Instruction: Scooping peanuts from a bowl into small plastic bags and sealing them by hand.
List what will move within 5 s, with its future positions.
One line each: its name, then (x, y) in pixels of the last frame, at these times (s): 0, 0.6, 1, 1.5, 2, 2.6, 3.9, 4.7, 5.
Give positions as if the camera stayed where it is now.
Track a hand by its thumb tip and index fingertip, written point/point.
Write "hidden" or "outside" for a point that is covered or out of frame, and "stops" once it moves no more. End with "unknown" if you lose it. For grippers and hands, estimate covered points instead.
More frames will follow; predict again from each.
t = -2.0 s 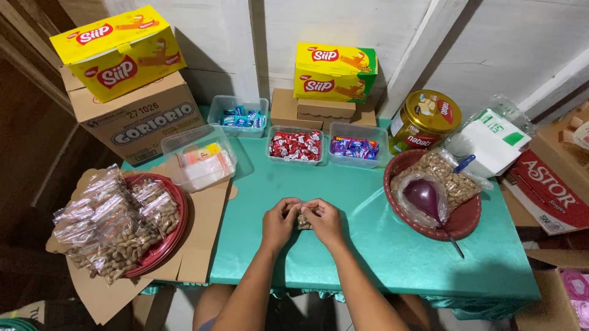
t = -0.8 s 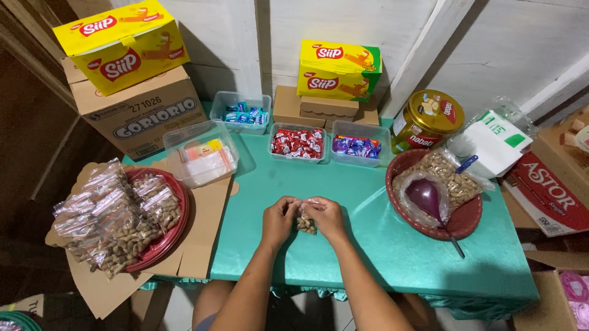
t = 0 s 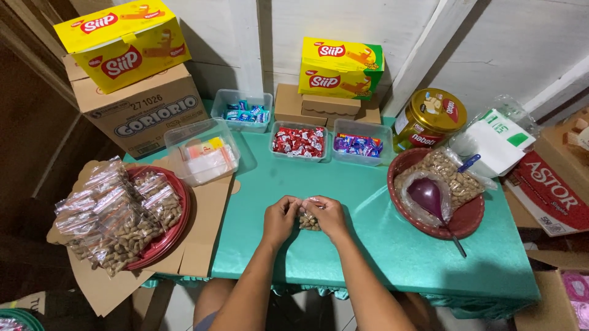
small plastic bag of peanuts: (309, 217) (305, 212) (303, 211) (305, 211) (304, 202) stops
left hand: (298, 202)/(302, 205) (292, 196)/(296, 202) (290, 196)/(294, 201) (292, 196)/(296, 201) (310, 209)/(301, 193) (308, 205)/(306, 205) (304, 200)/(303, 199) (308, 200)/(305, 196) (306, 205)/(305, 193)
right hand: (303, 205)/(304, 200) (305, 201)/(306, 199) (309, 200)/(311, 199) (313, 198)/(311, 198) (314, 196)/(320, 190) (316, 199)/(328, 182) (313, 201)/(313, 199) (315, 200)/(311, 202) (312, 199)/(311, 203)

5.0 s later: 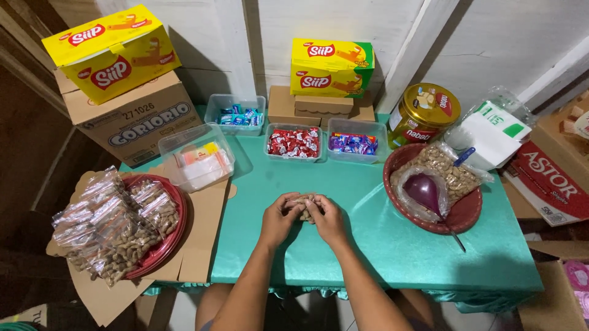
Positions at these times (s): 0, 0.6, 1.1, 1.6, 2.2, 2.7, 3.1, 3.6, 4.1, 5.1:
left hand: (302, 206)/(300, 194) (298, 205)/(296, 192) (297, 203)/(285, 183) (302, 207)/(287, 186) (298, 206)/(290, 185) (301, 205)/(301, 195) (299, 204)/(298, 192) (298, 202)/(299, 197) (303, 205)/(303, 199) (296, 205)/(291, 189)

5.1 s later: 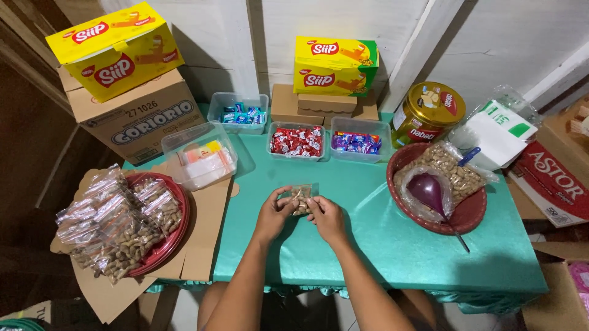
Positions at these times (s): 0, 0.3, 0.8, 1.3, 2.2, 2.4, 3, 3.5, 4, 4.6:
small plastic bag of peanuts: (300, 199) (300, 196) (301, 198) (300, 197) (302, 205) (304, 205) (303, 204) (306, 202) (303, 202) (290, 184)
left hand: (298, 203)/(293, 187) (299, 206)/(287, 185) (297, 210)/(291, 186) (298, 205)/(293, 188) (297, 198)/(300, 197) (297, 199)/(300, 197) (298, 201)/(298, 196) (298, 206)/(295, 194) (301, 209)/(290, 187) (288, 215)/(293, 212)
right hand: (310, 201)/(307, 204) (304, 207)/(307, 200) (302, 209)/(308, 197) (300, 206)/(305, 205) (301, 201)/(307, 201) (306, 200)/(307, 202) (305, 204)/(310, 205) (308, 204)/(310, 197) (305, 206)/(310, 198) (292, 185)/(295, 179)

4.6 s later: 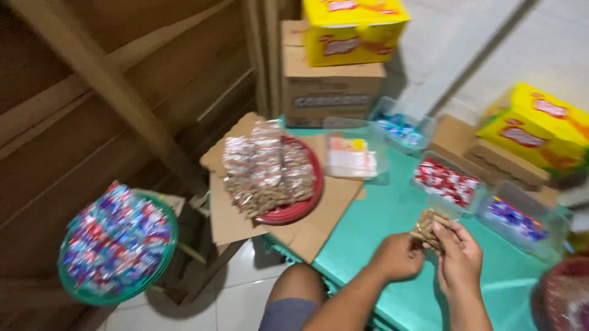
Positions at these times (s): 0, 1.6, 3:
small plastic bag of peanuts: (432, 223) (270, 192) (270, 192)
left hand: (416, 252)/(419, 251) (407, 240)/(416, 236) (431, 257)/(439, 257)
right hand: (437, 226)/(440, 222) (353, 218)/(357, 208) (460, 268)/(461, 261)

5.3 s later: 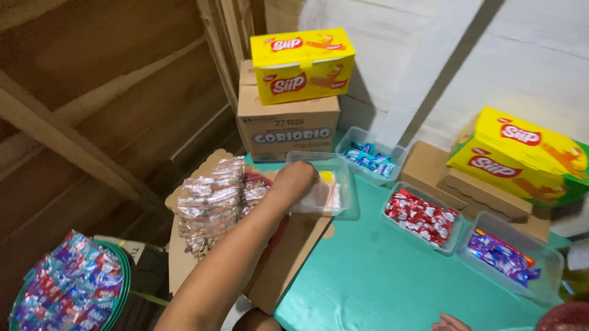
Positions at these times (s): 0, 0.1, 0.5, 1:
empty clear zip bag: (315, 192) (317, 193) (414, 291) (448, 323)
left hand: (313, 182)/(310, 182) (321, 177)/(315, 182) (397, 272)/(403, 260) (442, 318)/(444, 325)

